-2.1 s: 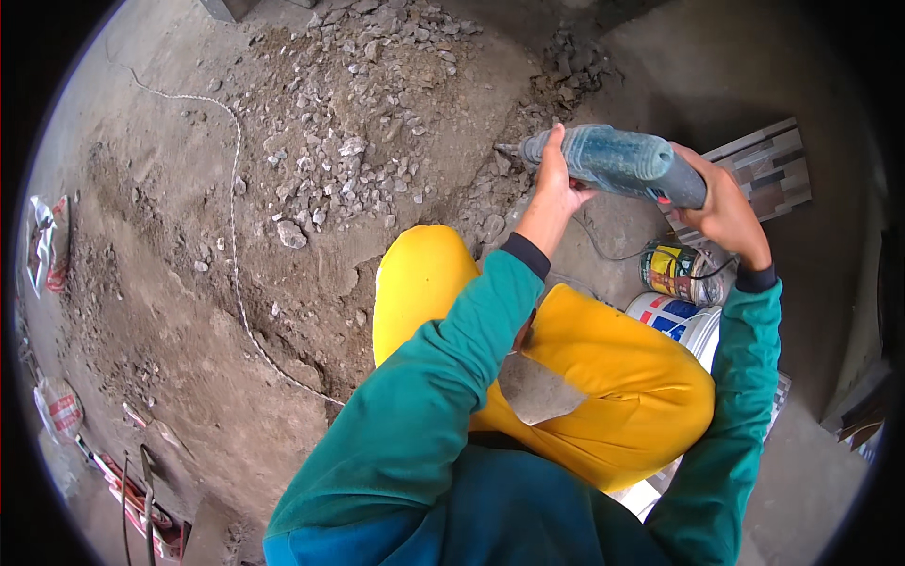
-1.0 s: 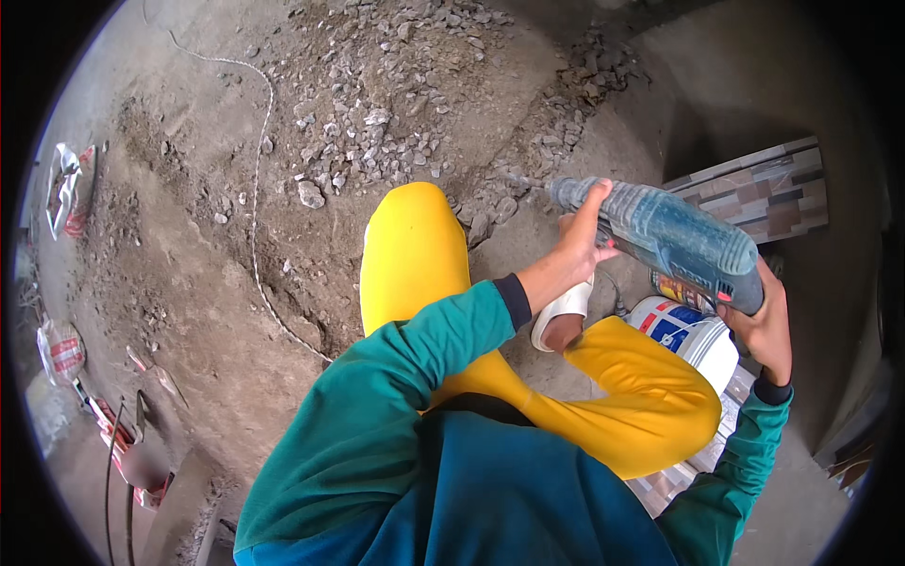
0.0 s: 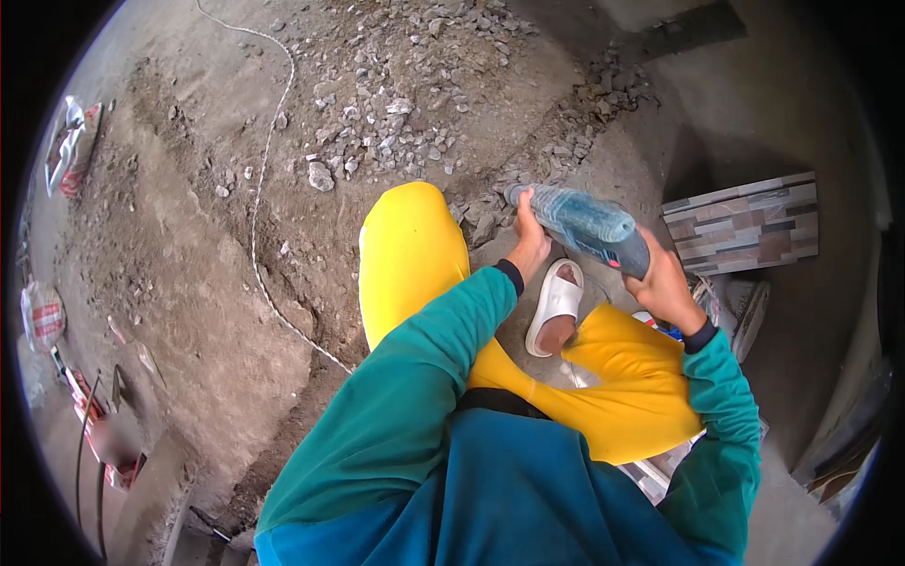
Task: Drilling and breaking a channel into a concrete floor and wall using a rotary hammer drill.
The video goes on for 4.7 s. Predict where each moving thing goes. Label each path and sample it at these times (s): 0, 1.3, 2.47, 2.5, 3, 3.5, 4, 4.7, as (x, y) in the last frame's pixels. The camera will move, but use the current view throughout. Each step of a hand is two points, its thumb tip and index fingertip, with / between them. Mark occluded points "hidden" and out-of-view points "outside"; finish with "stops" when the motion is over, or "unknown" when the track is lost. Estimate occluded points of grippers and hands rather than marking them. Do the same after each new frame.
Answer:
blue rotary hammer drill: (583, 225) (665, 229) (643, 264) (637, 261) (673, 242) (628, 207) (685, 272) (667, 234)
left hand: (522, 188)/(547, 189) (596, 195)/(620, 210) (584, 220)/(605, 236) (579, 219)/(603, 233) (608, 201)/(627, 216) (561, 186)/(585, 192) (619, 227)/(631, 232) (623, 188)/(615, 211)
right hand: (635, 274)/(632, 225) (719, 272)/(724, 213) (688, 317)/(699, 275) (681, 314)/(692, 273) (729, 292)/(735, 242) (678, 236)/(673, 197) (736, 333)/(742, 292) (695, 279)/(700, 255)

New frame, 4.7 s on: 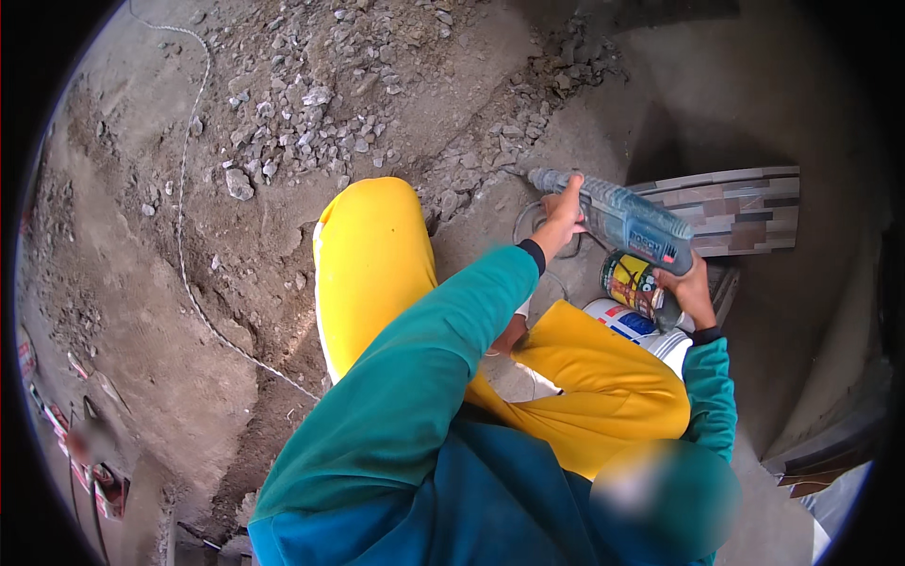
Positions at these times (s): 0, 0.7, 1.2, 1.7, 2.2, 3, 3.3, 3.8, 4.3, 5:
blue rotary hammer drill: (625, 222) (633, 134) (630, 189) (613, 248) (657, 166) (617, 194) (617, 260) (705, 175) (675, 81) (684, 179)
left hand: (575, 170)/(566, 193) (562, 110)/(595, 125) (573, 142)/(579, 163) (596, 196)/(569, 206) (591, 129)/(622, 148) (558, 152)/(585, 165) (612, 217)/(574, 222) (649, 117)/(659, 140) (607, 62)/(626, 80) (642, 130)/(643, 142)
right hand: (657, 275)/(663, 248) (684, 170)/(682, 129) (668, 244)/(675, 218) (628, 311)/(633, 299) (706, 210)/(725, 158) (657, 252)/(669, 204) (625, 322)/(636, 302) (754, 240)/(758, 193) (720, 110)/(714, 93) (717, 234)/(733, 202)

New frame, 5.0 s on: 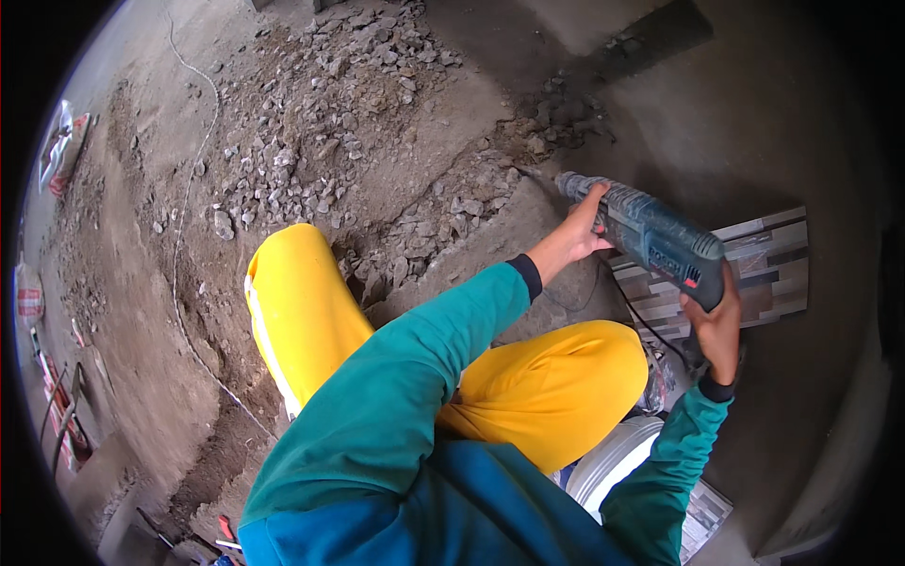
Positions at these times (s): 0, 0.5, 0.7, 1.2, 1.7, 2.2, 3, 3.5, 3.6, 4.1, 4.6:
blue rotary hammer drill: (651, 233) (573, 81) (554, 62) (597, 120) (620, 211) (561, 86) (554, 149) (577, 103) (583, 107) (557, 211) (565, 207)
left hand: (601, 183)/(610, 198) (511, 113)/(555, 112) (503, 109)/(549, 103) (536, 122)/(567, 134) (563, 169)/(587, 184) (497, 103)/(533, 107) (488, 119)/(523, 124) (506, 95)/(538, 96) (508, 96)/(539, 99) (496, 174)/(534, 171) (477, 174)/(508, 181)
right hand: (687, 295)/(709, 251) (595, 86)/(571, 33) (574, 59)/(544, 10) (623, 139)/(618, 82) (666, 280)/(677, 213) (597, 97)/(581, 49) (608, 207)/(609, 132) (631, 132)/(624, 79) (638, 135)/(628, 85) (610, 284)/(604, 209) (646, 271)/(646, 192)

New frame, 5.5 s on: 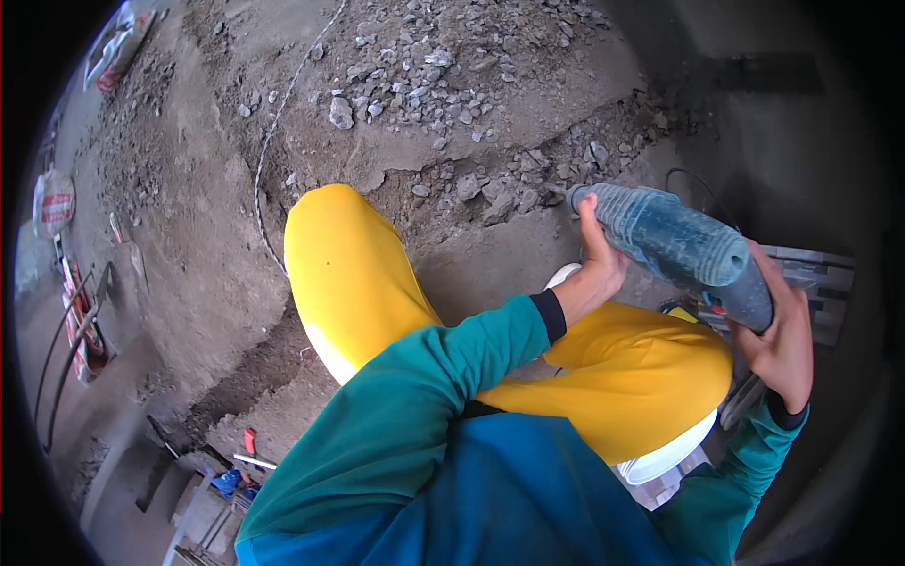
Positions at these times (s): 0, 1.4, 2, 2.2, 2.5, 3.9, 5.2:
blue rotary hammer drill: (676, 243) (555, 212) (600, 296) (557, 270) (552, 200) (597, 236) (629, 279)
left hand: (587, 193)/(629, 195) (509, 170)/(542, 177) (524, 218)/(557, 227) (489, 198)/(524, 201) (480, 155)/(517, 157) (535, 189)/(556, 194) (549, 225)/(578, 225)
right hand: (748, 319)/(741, 243) (594, 283)/(603, 222) (648, 382)/(674, 331) (608, 351)/(628, 300) (602, 258)/(610, 195) (642, 300)/(639, 263) (682, 346)/(695, 290)

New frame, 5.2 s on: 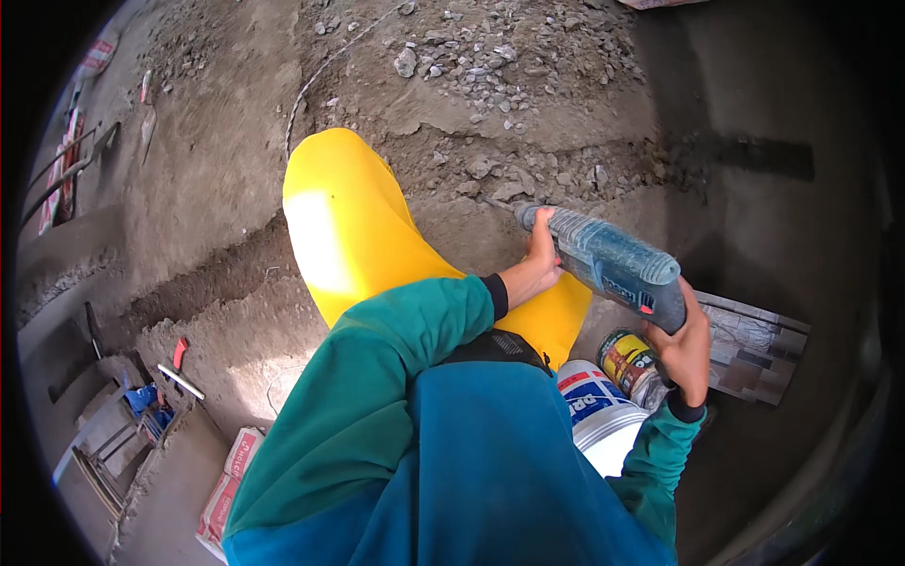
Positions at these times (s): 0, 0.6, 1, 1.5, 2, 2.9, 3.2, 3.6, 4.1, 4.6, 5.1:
blue rotary hammer drill: (608, 265) (603, 246) (608, 242) (585, 243) (577, 261) (637, 233) (594, 210) (589, 209) (595, 270) (561, 119) (565, 149)
left hand: (547, 207)/(569, 220) (560, 175)/(575, 186) (546, 197)/(577, 209) (527, 199)/(561, 206) (529, 211)/(552, 218) (554, 179)/(588, 190) (522, 181)/(561, 184) (517, 183)/(554, 184) (535, 215)/(547, 230) (496, 138)/(532, 140) (496, 158)/(533, 155)
right hand: (650, 322)/(668, 275) (627, 333)/(661, 293) (650, 292)/(663, 237) (624, 292)/(633, 245) (611, 317)/(622, 276) (691, 298)/(702, 245) (649, 254)/(648, 198) (635, 261)/(632, 210) (624, 335)/(641, 288) (613, 137)/(602, 108) (619, 189)/(612, 150)

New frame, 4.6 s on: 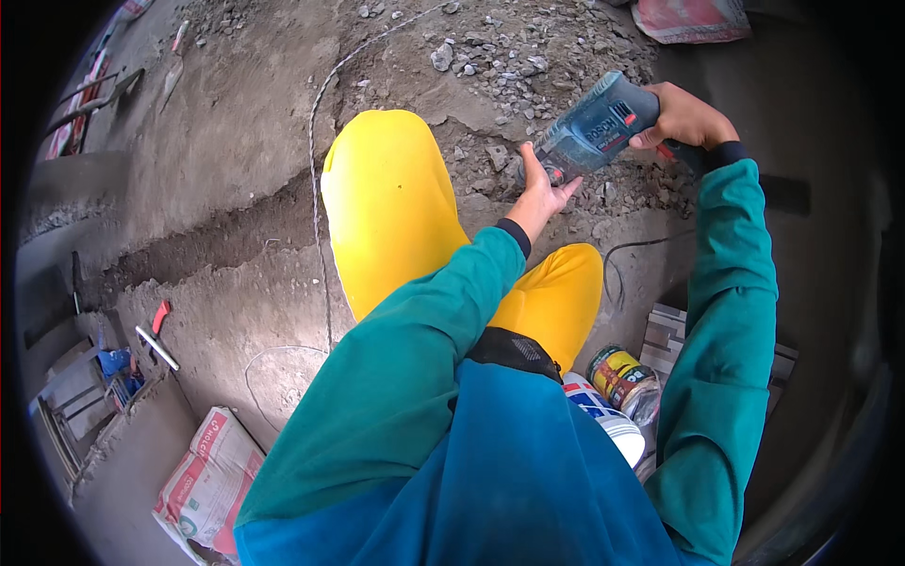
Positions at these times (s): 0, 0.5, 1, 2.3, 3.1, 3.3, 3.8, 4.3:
blue rotary hammer drill: (591, 130) (592, 158) (626, 197) (598, 195) (606, 217) (600, 242) (616, 259) (573, 163)
left hand: (525, 142)/(556, 150) (523, 160)/(555, 164) (562, 172)/(578, 191) (538, 166)/(566, 180) (540, 188)/(565, 196) (539, 201)/(558, 211) (544, 204)/(566, 215) (494, 158)/(525, 158)
right hand: (640, 148)/(632, 122) (643, 193)/(639, 159) (669, 221)/(667, 201) (643, 228)/(653, 197) (657, 256)/(666, 210) (627, 292)/(634, 251) (659, 318)/(676, 266) (623, 198)/(622, 164)

